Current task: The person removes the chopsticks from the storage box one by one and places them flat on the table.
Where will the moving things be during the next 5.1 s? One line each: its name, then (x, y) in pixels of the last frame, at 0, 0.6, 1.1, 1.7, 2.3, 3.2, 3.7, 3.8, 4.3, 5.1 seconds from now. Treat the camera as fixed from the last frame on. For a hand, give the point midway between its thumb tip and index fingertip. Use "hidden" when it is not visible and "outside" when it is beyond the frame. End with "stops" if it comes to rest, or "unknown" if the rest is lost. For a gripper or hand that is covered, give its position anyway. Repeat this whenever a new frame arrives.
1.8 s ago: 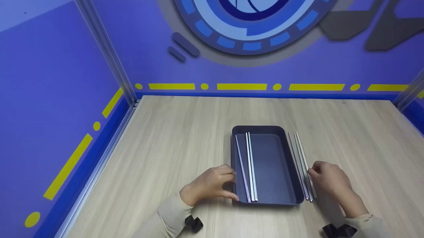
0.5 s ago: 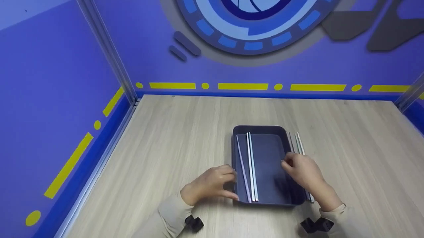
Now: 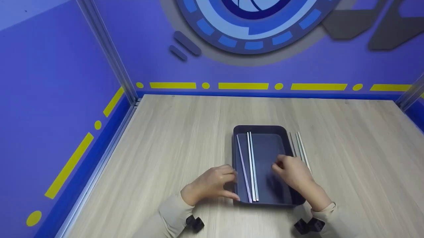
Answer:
light blue chopstick: (254, 166) (254, 166) (254, 166) (254, 166) (253, 166) (255, 166) (256, 166) (257, 165) (263, 164) (272, 162)
right hand: (277, 169) (270, 172) (263, 176) (258, 179) (259, 180) (259, 180) (260, 179) (261, 178) (268, 176) (278, 174)

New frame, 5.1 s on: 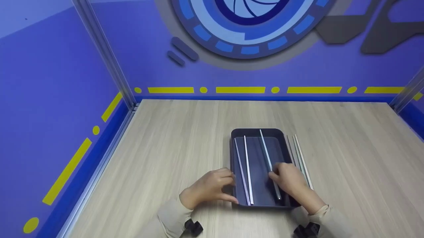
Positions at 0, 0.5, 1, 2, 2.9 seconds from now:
light blue chopstick: (270, 164) (274, 163) (279, 162) (293, 161) (302, 164)
right hand: (276, 177) (280, 175) (284, 174) (297, 173) (307, 176)

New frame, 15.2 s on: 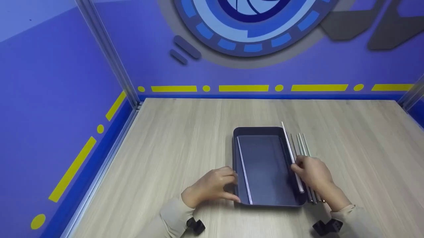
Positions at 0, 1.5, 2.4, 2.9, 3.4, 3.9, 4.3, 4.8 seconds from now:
pale pink chopstick: (292, 157) (315, 165) (319, 168) stops
right hand: (296, 169) (318, 175) (323, 178) (324, 180) (324, 180) (325, 178) (322, 174) (313, 170)

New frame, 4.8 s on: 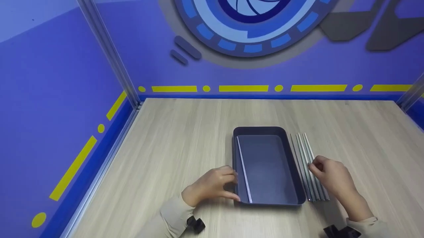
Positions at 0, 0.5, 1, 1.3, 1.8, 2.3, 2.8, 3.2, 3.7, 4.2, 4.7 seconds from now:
right hand: (312, 169) (298, 167) (288, 168) (283, 168) (274, 172) (265, 176) (258, 180) (253, 183) stops

